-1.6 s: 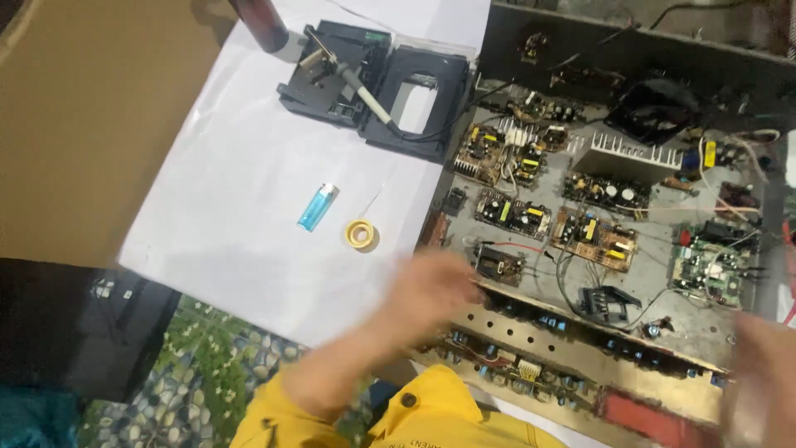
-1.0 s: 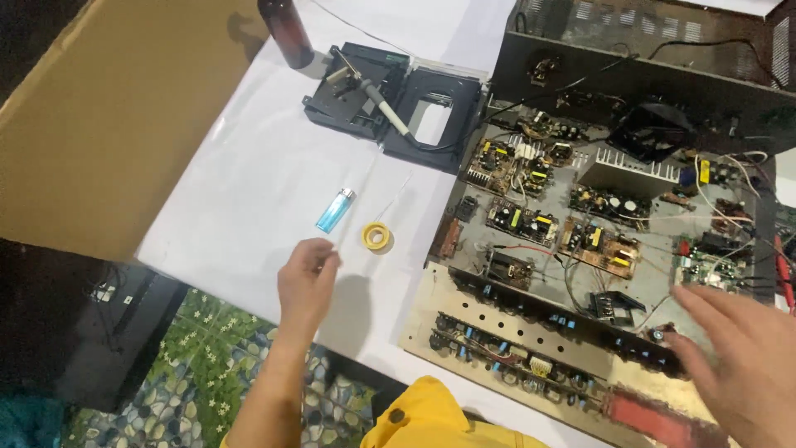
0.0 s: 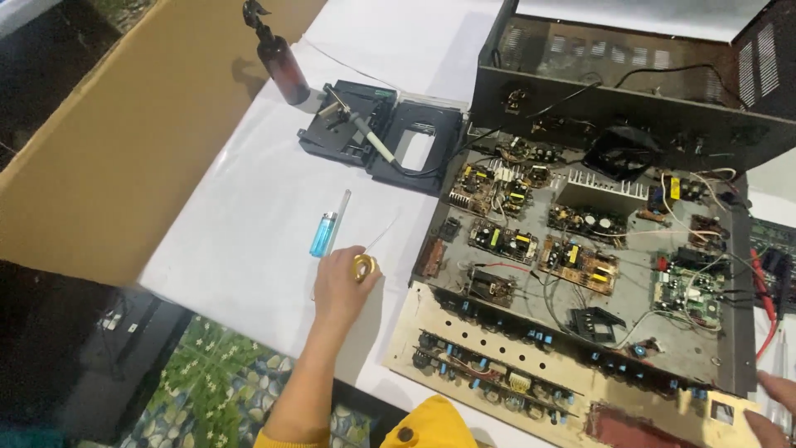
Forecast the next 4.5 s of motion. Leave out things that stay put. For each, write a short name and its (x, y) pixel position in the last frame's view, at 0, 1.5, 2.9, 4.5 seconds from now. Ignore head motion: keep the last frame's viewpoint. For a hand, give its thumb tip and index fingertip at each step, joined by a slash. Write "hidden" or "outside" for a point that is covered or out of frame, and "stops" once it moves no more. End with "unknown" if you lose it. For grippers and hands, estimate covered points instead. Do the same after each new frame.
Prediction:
yellow solder wire spool: (363, 266) outside outside (205, 138)
left hand: (378, 272)/(362, 252) outside/(646, 408) outside (212, 153)/(165, 155)
right hand: (749, 412)/(765, 374) outside outside (377, 149)/(395, 135)

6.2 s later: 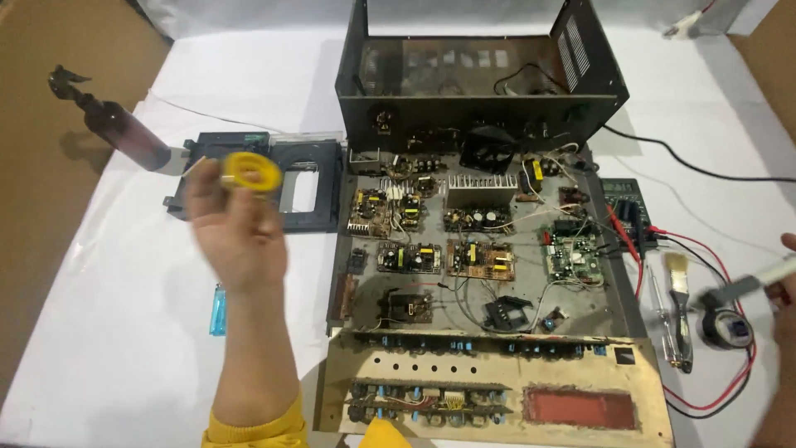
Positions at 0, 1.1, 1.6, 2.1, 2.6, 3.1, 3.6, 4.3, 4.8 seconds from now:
yellow solder wire spool: (251, 173) (370, 182) (442, 142) (497, 159) (503, 200) (508, 235) (530, 256) (563, 242) (568, 243)
white and grey soldering iron: (765, 277) (658, 287) (580, 171) (541, 166) (565, 200) (694, 211) (713, 240) (713, 249) (707, 250)
left hand: (251, 186)/(209, 165) (372, 193)/(349, 153) (458, 160)/(430, 118) (517, 171)/(482, 134) (535, 221)/(544, 209) (517, 220)/(520, 224) (540, 245)/(540, 235) (566, 242)/(568, 230) (569, 248)/(570, 236)
right hand: (775, 276)/(780, 241) (653, 281)/(661, 284) (537, 196)/(529, 175) (510, 179)/(511, 167) (524, 222)/(530, 209) (636, 233)/(661, 212) (673, 242)/(671, 244) (664, 243)/(668, 249) (658, 244)/(661, 247)

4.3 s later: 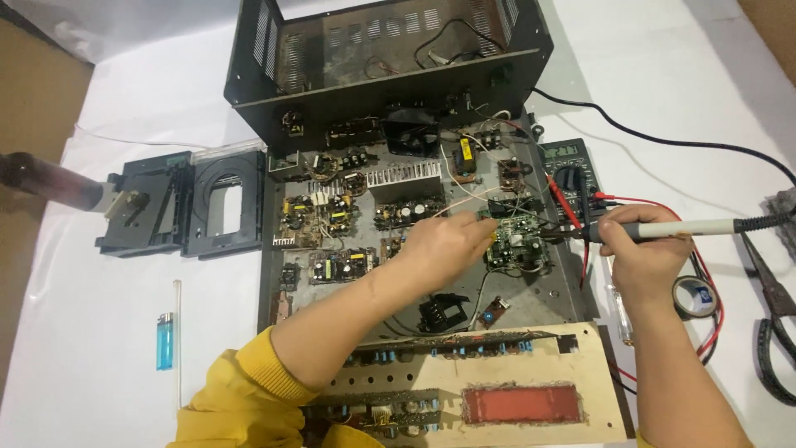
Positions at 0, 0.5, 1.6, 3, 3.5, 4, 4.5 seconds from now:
white and grey soldering iron: (647, 230) (638, 233) (627, 235) (632, 235) (632, 233) (620, 233) (618, 234)
left hand: (494, 237)/(498, 222) (501, 242)/(502, 227) (504, 243)/(502, 233) (506, 250)/(507, 237) (502, 237)/(503, 226) (478, 240)/(491, 234) (479, 244)/(496, 233)
right hand: (606, 221)/(610, 227) (599, 223)/(601, 227) (589, 223)/(596, 229) (598, 226)/(603, 229) (592, 225)/(596, 226) (579, 223)/(591, 225) (577, 224)/(586, 224)

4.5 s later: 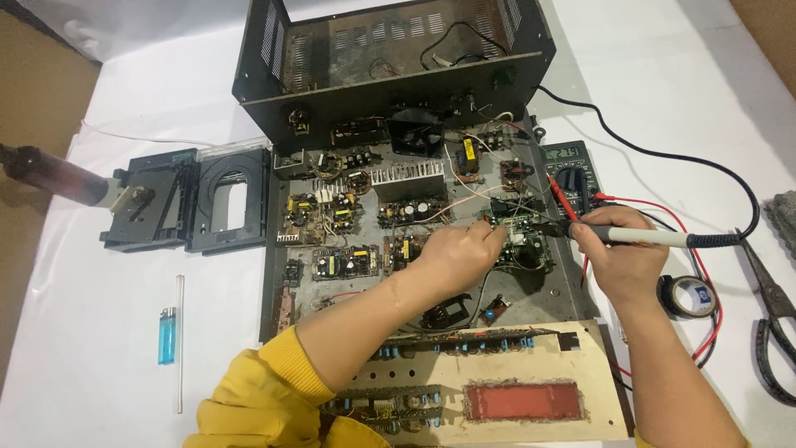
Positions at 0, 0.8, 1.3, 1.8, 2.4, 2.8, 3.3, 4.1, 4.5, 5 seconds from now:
white and grey soldering iron: (617, 234) (619, 234) (618, 231) (617, 231) (634, 228) (605, 236) (595, 238) (592, 236) (579, 236) (580, 234)
left hand: (480, 243)/(497, 232) (472, 247)/(484, 246) (470, 244)/(481, 250) (479, 243)/(483, 248) (461, 231)/(462, 246) (455, 229)/(459, 249) (461, 231)/(462, 248) (455, 223)/(458, 239) (454, 221)/(459, 241) (461, 228)/(460, 234)
right hand: (577, 225)/(586, 224) (579, 225)/(585, 226) (578, 224)/(585, 227) (576, 224)/(583, 226) (592, 218)/(604, 223) (565, 230)/(571, 230) (554, 232)/(564, 231) (561, 230)/(563, 224) (545, 233)/(551, 224) (544, 227)/(557, 222)

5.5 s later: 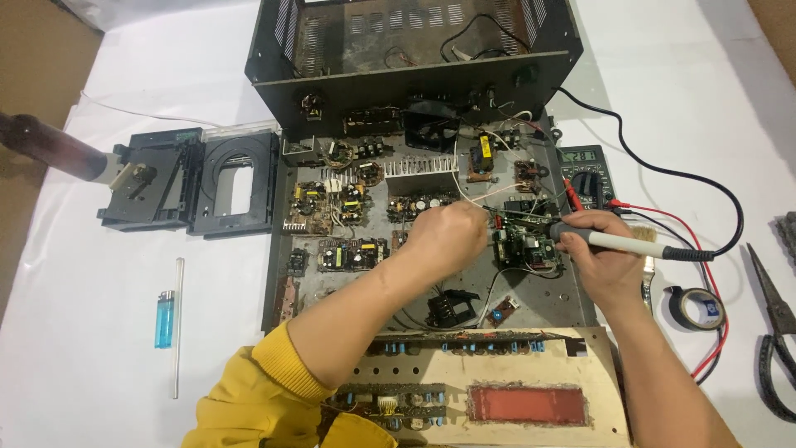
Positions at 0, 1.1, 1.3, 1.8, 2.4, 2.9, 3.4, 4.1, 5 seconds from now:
left hand: (477, 226)/(473, 231) (473, 229)/(472, 247) (475, 230)/(472, 246) (469, 233)/(467, 248) (473, 241)/(475, 260) (473, 241)/(474, 253) (473, 235)/(473, 253) (476, 237)/(477, 252) (489, 236)/(493, 236)
right hand: (560, 230)/(571, 226) (565, 235)/(569, 231) (566, 236)/(569, 230) (572, 235)/(575, 233) stops

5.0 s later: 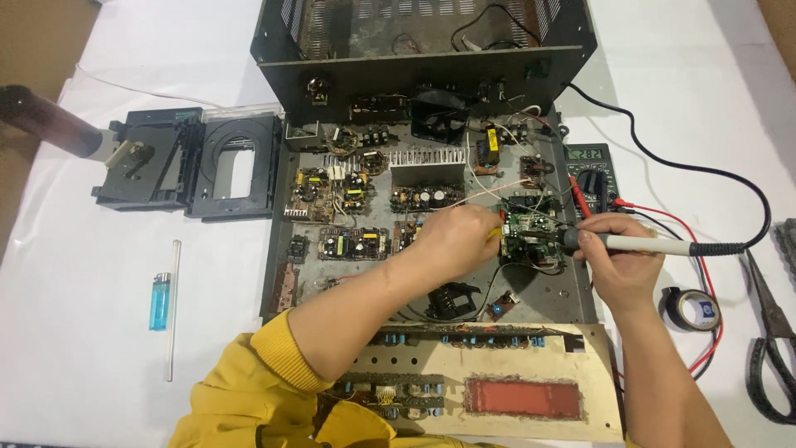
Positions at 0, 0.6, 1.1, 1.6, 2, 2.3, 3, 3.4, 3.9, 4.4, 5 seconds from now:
yellow solder wire spool: (495, 233) (500, 247) (501, 251) (500, 255) hidden hidden hidden hidden hidden hidden hidden
white and grey soldering iron: (616, 241) (633, 248) (631, 248) (634, 251) (627, 247) (627, 246) (627, 245) (638, 248) (612, 258) (609, 258) (637, 254)
left hand: (494, 230)/(497, 230) (491, 242)/(483, 257) (494, 245)/(486, 257) (489, 250)/(483, 262) (491, 247)/(485, 265) (498, 252)/(487, 266) (505, 261)/(491, 267) (491, 246)/(488, 269) (490, 243)/(485, 260) (492, 242)/(488, 259) (490, 251)/(483, 267)
right hand: (581, 232)/(585, 235) (599, 239)/(599, 248) (598, 240)/(599, 250) (604, 240)/(606, 248) (597, 235)/(602, 244) (599, 235)/(602, 245) (598, 235)/(601, 243) (605, 237)/(610, 245) (576, 243)/(584, 251) (573, 243)/(581, 251) (604, 241)/(609, 251)

